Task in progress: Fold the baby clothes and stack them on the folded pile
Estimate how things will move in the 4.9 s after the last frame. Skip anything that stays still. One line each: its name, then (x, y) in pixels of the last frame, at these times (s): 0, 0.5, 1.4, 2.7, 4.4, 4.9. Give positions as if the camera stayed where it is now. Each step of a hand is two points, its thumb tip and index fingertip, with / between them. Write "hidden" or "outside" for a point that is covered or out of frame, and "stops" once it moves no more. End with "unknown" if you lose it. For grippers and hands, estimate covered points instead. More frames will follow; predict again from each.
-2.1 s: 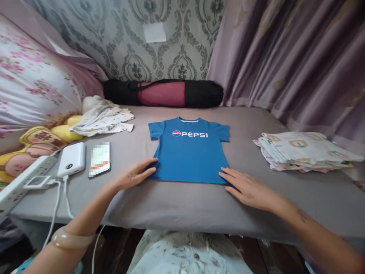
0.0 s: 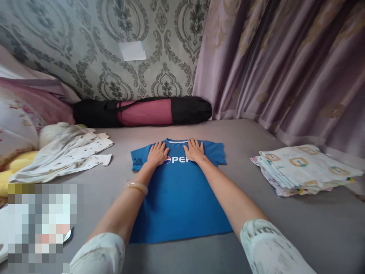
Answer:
left hand: (168, 149)/(165, 143) (144, 163)/(143, 161) (135, 217)/(128, 230) (163, 193)/(159, 191) (221, 152)/(221, 151) (209, 139)/(206, 140)
right hand: (184, 145)/(188, 139) (185, 145)/(188, 139) (139, 176)/(145, 162) (229, 187)/(222, 186) (224, 206)/(228, 208) (225, 208)/(224, 204)

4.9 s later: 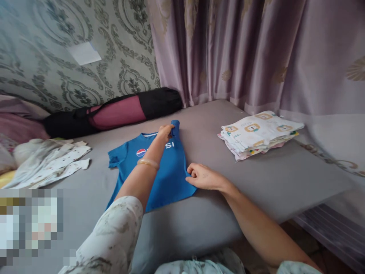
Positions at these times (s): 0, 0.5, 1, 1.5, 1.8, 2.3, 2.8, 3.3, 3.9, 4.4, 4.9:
right hand: (187, 179)/(188, 176) (180, 192)/(178, 184) (179, 174)/(179, 179) (172, 141)/(170, 137) (167, 137)/(169, 131) (165, 137)/(167, 131) (168, 140)/(169, 133) (169, 171)/(173, 157) (172, 182)/(177, 189) (171, 136)/(169, 133) (172, 137)/(169, 132)

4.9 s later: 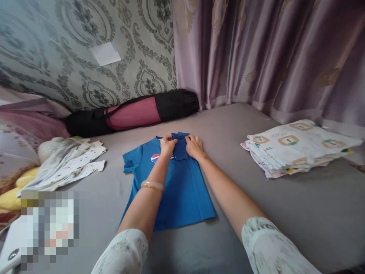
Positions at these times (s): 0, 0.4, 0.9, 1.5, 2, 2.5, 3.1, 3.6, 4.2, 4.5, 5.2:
blue Pepsi baby T-shirt: (168, 181) (168, 182) (168, 182) (168, 181) (166, 182) (164, 183) (164, 183) (161, 185) stops
left hand: (177, 140)/(176, 138) (184, 149)/(187, 146) (181, 152)/(183, 144) (178, 155)/(180, 147) (177, 153)/(180, 149) (176, 153)/(180, 149) (179, 153)/(178, 151) (168, 155)/(168, 154) (124, 166)/(127, 168) (121, 167)/(123, 168) (143, 164)/(146, 165)
right hand: (188, 143)/(185, 137) (189, 143)/(185, 138) (186, 139)/(185, 138) (187, 137)/(187, 138) (188, 140)/(188, 138) (187, 139)/(188, 138) (177, 141)/(179, 134) (176, 139)/(178, 133) (175, 146)/(180, 138) (180, 134)/(184, 131) (180, 178)/(184, 162)

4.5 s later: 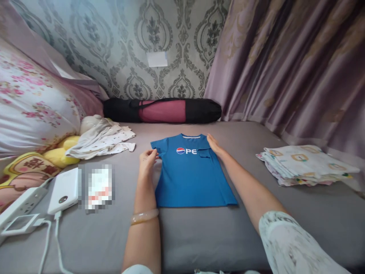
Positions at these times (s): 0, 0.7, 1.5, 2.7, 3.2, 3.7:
left hand: (157, 149)/(157, 152) (177, 151)/(177, 153) (204, 173)/(208, 169) (204, 173)/(208, 168) (183, 153)/(182, 152) (154, 149)/(151, 153)
right hand: (207, 135)/(207, 133) (207, 170)/(207, 159) (209, 179)/(207, 167) (208, 180)/(207, 167) (206, 177)/(205, 167) (206, 151)/(203, 149)

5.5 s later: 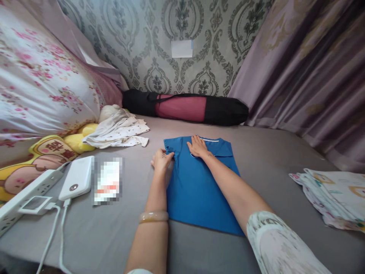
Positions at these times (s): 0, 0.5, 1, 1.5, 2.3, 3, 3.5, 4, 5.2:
blue Pepsi baby T-shirt: hidden (201, 182) (201, 179) (203, 181) (203, 178) (207, 180) (215, 183) stops
right hand: (188, 143)/(192, 137) (165, 140)/(168, 139) (169, 144)/(167, 140) (178, 138)/(177, 134) (162, 146)/(165, 144) (177, 140)/(176, 138) (199, 141)/(196, 139) (200, 149)/(202, 138) (196, 139)/(193, 140)

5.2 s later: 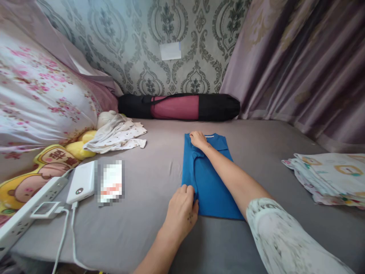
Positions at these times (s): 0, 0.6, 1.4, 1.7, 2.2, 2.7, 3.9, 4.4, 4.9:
left hand: (193, 201)/(195, 199) (194, 207)/(199, 206) (194, 195)/(196, 191) (199, 202)/(199, 187) (200, 201)/(200, 190) (194, 197)/(197, 188) (191, 195)/(198, 187) (207, 208)/(202, 187) (192, 153)/(193, 157)
right hand: (191, 136)/(189, 137) (187, 135)/(186, 135) (187, 136)/(186, 134) (180, 146)/(184, 139) (183, 140)/(184, 136) (204, 139)/(207, 139) (196, 140)/(195, 135) (185, 147)/(188, 140) (190, 142)/(189, 138)

